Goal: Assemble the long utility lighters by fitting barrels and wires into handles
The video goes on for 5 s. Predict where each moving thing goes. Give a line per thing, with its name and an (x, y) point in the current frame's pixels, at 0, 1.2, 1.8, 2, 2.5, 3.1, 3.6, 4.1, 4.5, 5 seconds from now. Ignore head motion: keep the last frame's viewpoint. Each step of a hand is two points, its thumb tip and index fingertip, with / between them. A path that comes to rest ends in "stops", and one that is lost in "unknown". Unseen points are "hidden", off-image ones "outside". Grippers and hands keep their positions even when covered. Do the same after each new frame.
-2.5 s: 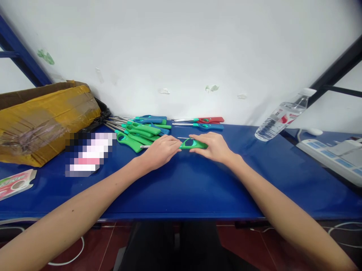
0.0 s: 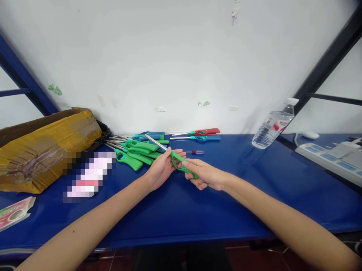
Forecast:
green utility lighter: (180, 163) (181, 161) (181, 161) (185, 157) (184, 156) (182, 158) (184, 156) (180, 156) (176, 157) (178, 160)
left hand: (171, 146)/(183, 151) (170, 146)/(183, 151) (171, 143)/(184, 153) (177, 147)/(186, 155) (188, 162)/(186, 161) (186, 157)/(184, 160) (183, 156)/(184, 162) (171, 142)/(175, 145) (167, 140)/(173, 143) (168, 144)/(180, 149)
right hand: (180, 161)/(181, 168) (183, 157)/(181, 165) (183, 156)/(182, 164) (186, 153)/(184, 163) (188, 153)/(192, 166) (186, 153)/(187, 164) (188, 151)/(187, 162) (187, 157)/(180, 158) (187, 158)/(184, 166) (182, 166)/(173, 159)

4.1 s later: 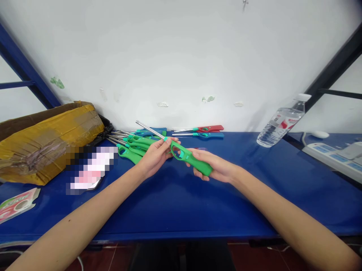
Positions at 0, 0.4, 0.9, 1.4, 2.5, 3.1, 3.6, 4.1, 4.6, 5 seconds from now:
green utility lighter: (182, 153) (179, 153) (180, 156) (182, 156) (180, 156) (179, 156) (179, 156) (176, 153) (197, 132) (216, 135)
left hand: (174, 139)/(178, 141) (169, 136)/(176, 140) (170, 141)/(183, 146) (171, 143)/(184, 147) (169, 143)/(181, 150) (168, 143)/(180, 150) (169, 142)/(180, 151) (166, 137)/(175, 146) (183, 153)/(188, 155) (191, 175)/(195, 178)
right hand: (189, 154)/(183, 155) (190, 155)/(186, 163) (185, 163)/(176, 156) (188, 155)/(186, 164) (187, 155)/(186, 165) (184, 157)/(180, 162) (182, 158)/(178, 161) (184, 162)/(181, 152) (210, 130)/(210, 134) (231, 124)/(230, 133)

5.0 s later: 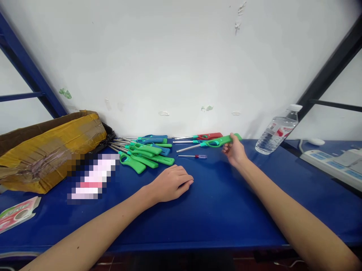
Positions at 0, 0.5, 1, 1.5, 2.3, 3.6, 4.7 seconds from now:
green utility lighter: (216, 142) (187, 144) (177, 150) (151, 140) (151, 142) (147, 144) (147, 144)
blue utility lighter: (203, 142) (203, 142) (203, 142) (203, 142) (203, 142) (209, 150) (211, 148)
left hand: (192, 182)/(197, 185) (184, 165)/(189, 153) (170, 153)/(179, 147) (148, 143)/(153, 139) (154, 144)/(154, 141) (180, 169)/(182, 167) (166, 147)/(169, 137)
right hand: (230, 132)/(230, 140) (203, 147)/(199, 143) (195, 153)/(186, 150) (183, 182)/(181, 166) (199, 157)/(196, 155) (205, 151)/(206, 153) (207, 150)/(203, 145)

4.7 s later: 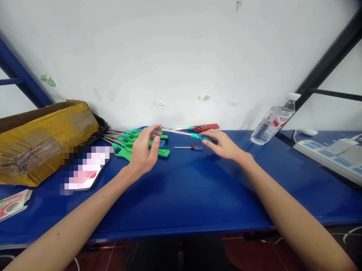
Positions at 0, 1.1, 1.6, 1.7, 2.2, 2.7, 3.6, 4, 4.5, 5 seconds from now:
blue utility lighter: (205, 139) (184, 159) (184, 158) (184, 158) (184, 157) (184, 160) stops
left hand: (159, 138)/(163, 127) (172, 162)/(173, 160) (175, 164)/(175, 157) (175, 164)/(175, 158) (177, 163)/(176, 160) (177, 164)/(178, 156) (172, 164)/(170, 162) (171, 160)/(171, 158) (171, 161)/(171, 157) (176, 166)/(176, 156)
right hand: (202, 141)/(198, 136) (195, 148)/(192, 146) (197, 148)/(195, 147) (196, 148)/(194, 147) (192, 165)/(188, 155) (190, 162)/(187, 160) (196, 150)/(193, 155) (193, 161)/(191, 158) (195, 164)/(196, 158) (195, 164)/(198, 157)

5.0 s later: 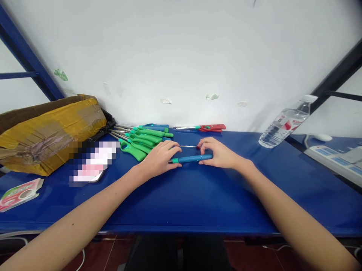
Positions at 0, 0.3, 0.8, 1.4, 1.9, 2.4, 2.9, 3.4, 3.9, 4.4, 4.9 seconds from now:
blue utility lighter: (189, 159) (196, 156) (190, 156) (187, 152) (187, 151) (186, 155) (186, 154) (186, 158) (187, 160) (192, 161) (192, 161)
left hand: (181, 164)/(181, 154) (193, 186)/(198, 177) (201, 199)/(208, 184) (176, 155)/(180, 153) (176, 153)/(181, 150) (185, 163)/(186, 151) (184, 159)/(183, 155) (179, 164)/(181, 154) (180, 163)/(180, 161) (181, 166)/(181, 159) (179, 161)/(179, 160)
right hand: (200, 164)/(203, 157) (202, 159)/(203, 154) (201, 156)/(202, 152) (198, 157)/(200, 148) (199, 156)/(197, 145) (197, 161)/(199, 150) (198, 159)/(199, 152) (199, 157)/(201, 158) (196, 163)/(194, 160) (200, 167)/(200, 159) (198, 167)/(199, 160)

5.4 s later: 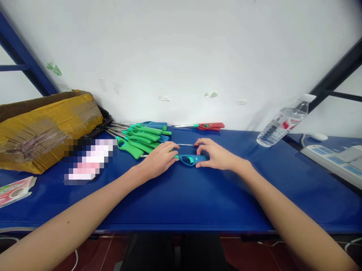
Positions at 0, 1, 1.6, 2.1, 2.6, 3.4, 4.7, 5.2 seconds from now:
small red-handled screwdriver: (195, 145) (195, 145) (195, 145) (195, 145) (195, 146) (198, 145) (207, 136) (207, 135)
right hand: (196, 167)/(198, 158) (197, 155)/(194, 157) (198, 152)/(195, 153) (201, 147)/(197, 150) (200, 147)/(197, 149) (203, 145)/(202, 147) (210, 133)/(209, 132) (210, 132)/(209, 130)

